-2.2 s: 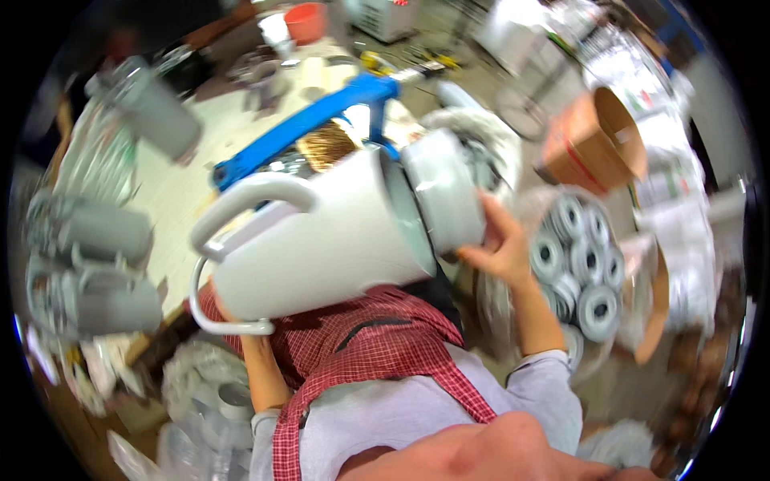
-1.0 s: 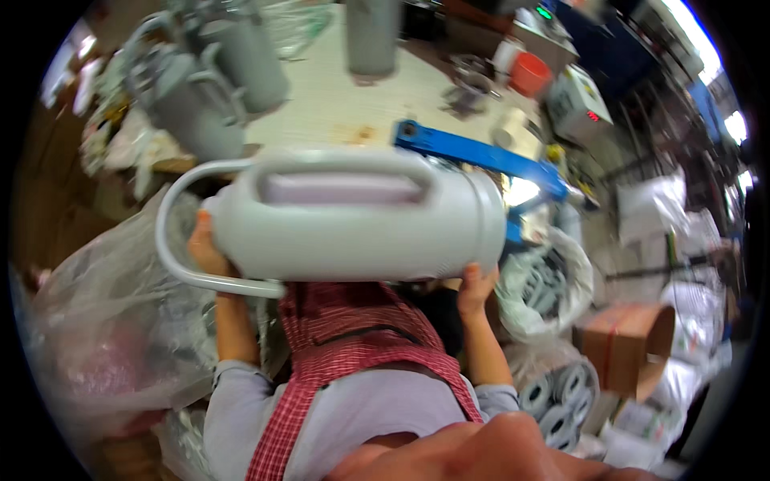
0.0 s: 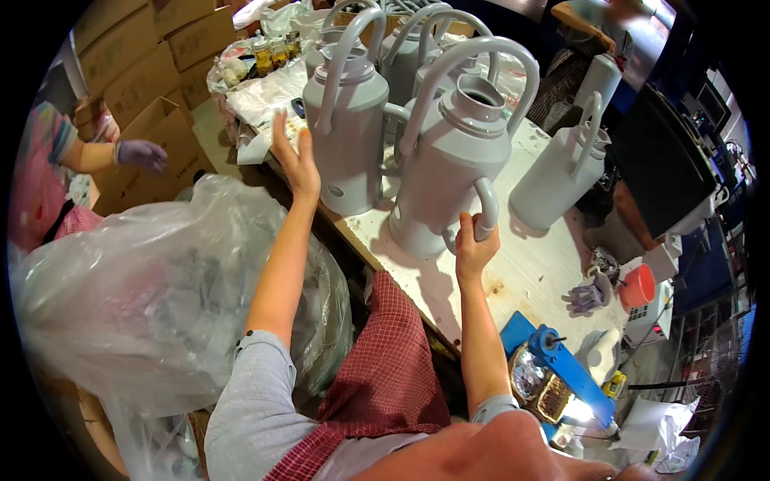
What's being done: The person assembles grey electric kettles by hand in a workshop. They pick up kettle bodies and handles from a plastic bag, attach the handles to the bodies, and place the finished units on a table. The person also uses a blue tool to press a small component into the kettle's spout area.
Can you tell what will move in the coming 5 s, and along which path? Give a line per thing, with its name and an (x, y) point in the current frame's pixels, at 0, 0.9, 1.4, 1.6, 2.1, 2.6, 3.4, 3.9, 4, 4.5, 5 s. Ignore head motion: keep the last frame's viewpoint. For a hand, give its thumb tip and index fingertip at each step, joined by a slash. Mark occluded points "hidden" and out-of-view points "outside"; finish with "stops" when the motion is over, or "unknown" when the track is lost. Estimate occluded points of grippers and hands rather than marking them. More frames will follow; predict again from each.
grey kettle body: (448, 168) (424, 156) stops
grey kettle body: (557, 178) (557, 180) (448, 304) (411, 382) (412, 386) (400, 379) (374, 347) (372, 339) (371, 338) (381, 338) (375, 353)
round grey base cap: (417, 240) (406, 207) hidden hidden hidden hidden hidden hidden hidden hidden hidden
small copper rivet: hidden hidden hidden hidden hidden (558, 397) (564, 335) stops
left hand: (306, 130)/(280, 114) (342, 193)/(330, 175) (401, 194)/(420, 164) (459, 355)/(491, 309) (479, 340)/(492, 335) (420, 338)/(442, 301) (286, 270)/(318, 255) (275, 285)/(301, 280) (275, 291)/(293, 285) (285, 294)/(306, 292) (287, 294)/(312, 292)
right hand: (462, 212)/(469, 216) (586, 117)/(617, 124) (591, 197)/(591, 186) (517, 327)/(533, 300) (553, 364)/(565, 356) (550, 402)/(553, 398) (563, 341)/(570, 330) (518, 350)/(525, 345) (519, 354)/(526, 347) (526, 382)/(529, 381) (539, 391)/(544, 386)

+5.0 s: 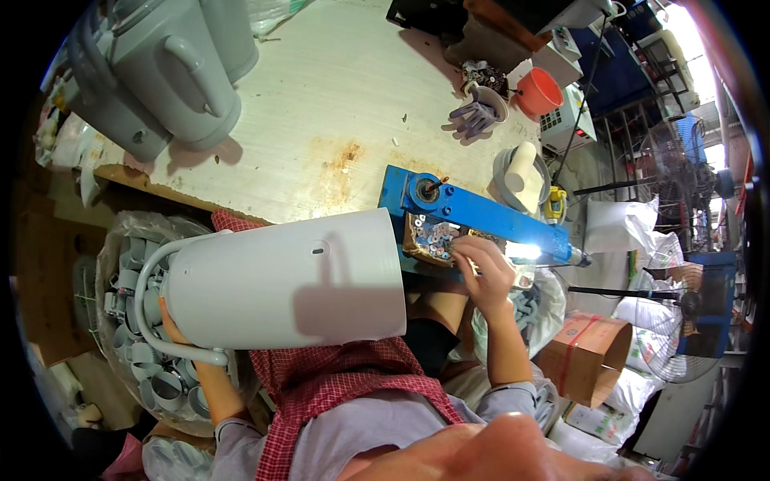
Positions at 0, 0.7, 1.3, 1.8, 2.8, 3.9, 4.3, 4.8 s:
grey kettle body: (286, 283) (281, 269) (463, 202) (459, 201) (414, 200) (440, 201) stops
grey side handle: hidden hidden hidden hidden (551, 312) (473, 176) stops
small metal washer: (452, 247) (444, 180) hidden hidden hidden hidden hidden hidden
left hand: (161, 298)/(177, 278) (160, 304)/(175, 282) (351, 216)/(353, 185) (354, 216)/(357, 192) (287, 193)/(289, 173) (390, 217)/(375, 192) (391, 220)/(372, 198) (392, 214)/(381, 187)
right hand: (459, 251)/(461, 244) (458, 196)/(464, 173) (533, 267)/(547, 251) (530, 263)/(542, 248) (547, 317)/(557, 314) (475, 188)/(469, 159) stops

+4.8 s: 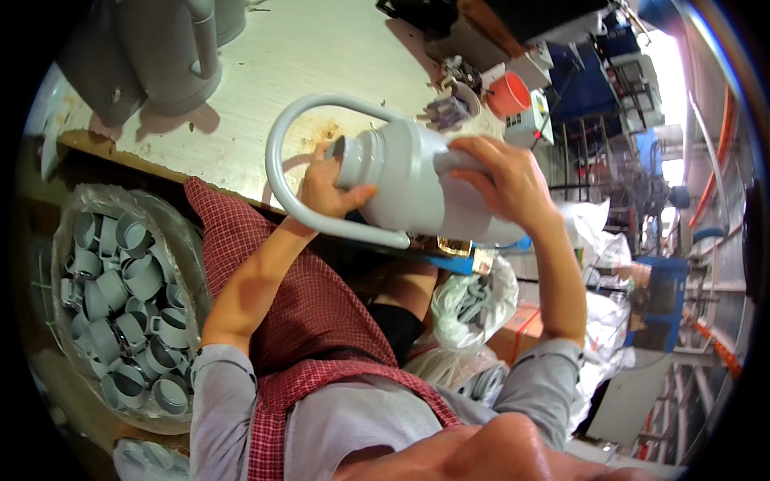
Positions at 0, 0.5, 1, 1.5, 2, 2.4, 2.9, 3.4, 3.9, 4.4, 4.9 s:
grey kettle body: (427, 183) (316, 173) (258, 215) (255, 218) (241, 220) (248, 228) (241, 220) (229, 207) (255, 218) (331, 185) (347, 183)
grey side handle: (467, 161) (318, 65) (225, 121) (205, 128) (186, 136) (192, 141) (170, 125) (149, 117) (208, 134) (326, 112) (338, 119)
small copper rivet: hidden hidden hidden (444, 175) (428, 163) (430, 163) (436, 163) (436, 163) (436, 163) hidden hidden
small metal washer: hidden hidden hidden hidden hidden hidden hidden (406, 211) (436, 162) hidden hidden
left hand: (377, 192)/(364, 166) (147, 186)/(168, 170) (107, 253)/(130, 233) (104, 266)/(129, 239) (100, 277)/(117, 245) (103, 285)/(124, 241) (101, 282)/(119, 247) (98, 285)/(112, 248) (106, 270)/(127, 240) (148, 201)/(181, 191) (186, 180)/(209, 188)
right hand: (460, 171)/(459, 144) (485, 207)/(500, 200) (439, 222)/(440, 214) (449, 177)/(450, 168) (427, 163)/(433, 158) (426, 160)/(429, 156) (431, 181)/(438, 168) (409, 217)/(407, 216) (446, 167)/(449, 161) (451, 210)/(462, 189) (451, 216)/(461, 196)

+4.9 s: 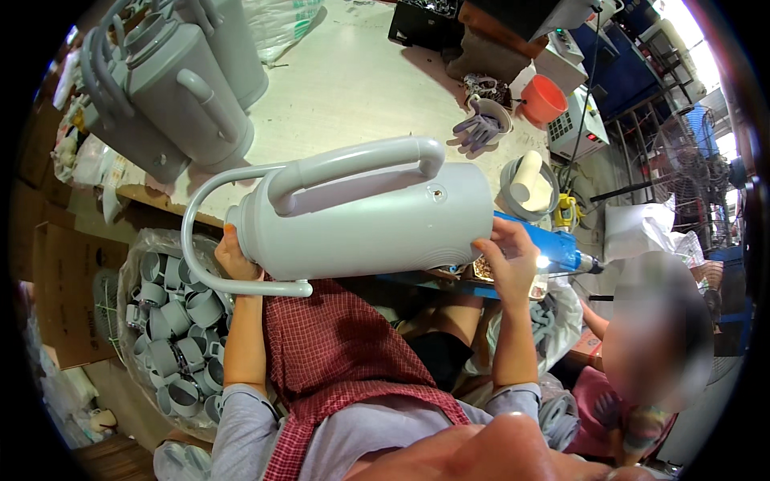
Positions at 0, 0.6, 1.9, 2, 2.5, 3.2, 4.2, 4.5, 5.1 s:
grey kettle body: (365, 222) (350, 226) (350, 237) (360, 233) (268, 189) (369, 321) (323, 381) (280, 389) (276, 340)
round grey base cap: hidden hidden hidden hidden hidden (516, 353) (441, 318) (436, 323) (394, 314)
grey side handle: (359, 161) (363, 172) (358, 166) (364, 166) (206, 109) (334, 233) (321, 369) (278, 375) (222, 247)
left hand: (226, 229)/(250, 234) (219, 227)/(241, 245) (207, 229)/(232, 234) (204, 233)/(223, 229) (264, 217)/(273, 208) (229, 282)/(259, 268) (165, 395)/(190, 363) (131, 357)/(148, 335) (149, 328)/(164, 317)
right hand: (476, 245)/(485, 221) (446, 181)/(442, 147) (445, 195)/(442, 157) (440, 195)/(440, 159) (523, 336)/(546, 327) (501, 394)/(540, 364) (445, 307)/(426, 304) (429, 365)/(423, 323) (496, 305)/(443, 244)

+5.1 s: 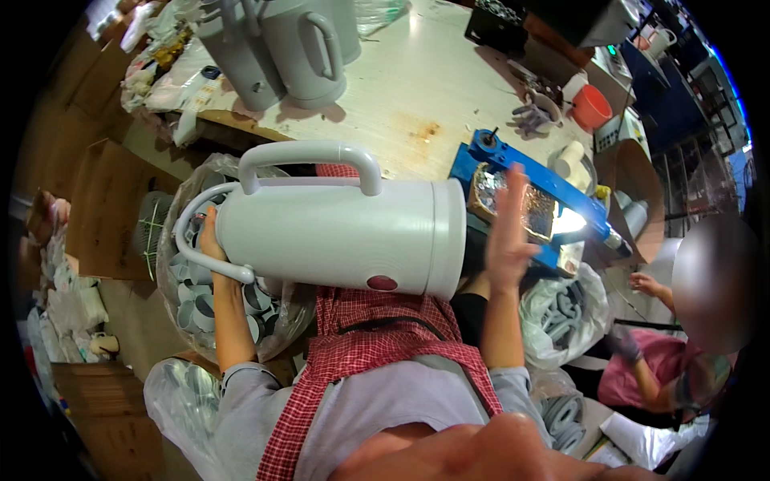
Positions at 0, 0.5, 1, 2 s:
grey kettle body: (339, 236) (341, 209) (344, 68) (448, 57)
round grey base cap: (449, 238) (462, 199) (413, 163) (453, 118)
grey side handle: (310, 153) (312, 118) (406, 31) (430, 66)
left hand: (214, 208)/(231, 204) (206, 200)/(223, 199) (188, 18)/(196, 12) (557, 279)/(578, 270)
right hand: (540, 216)/(500, 174) (459, 246)/(455, 203) (412, 81)/(428, 70) (575, 314)/(584, 315)

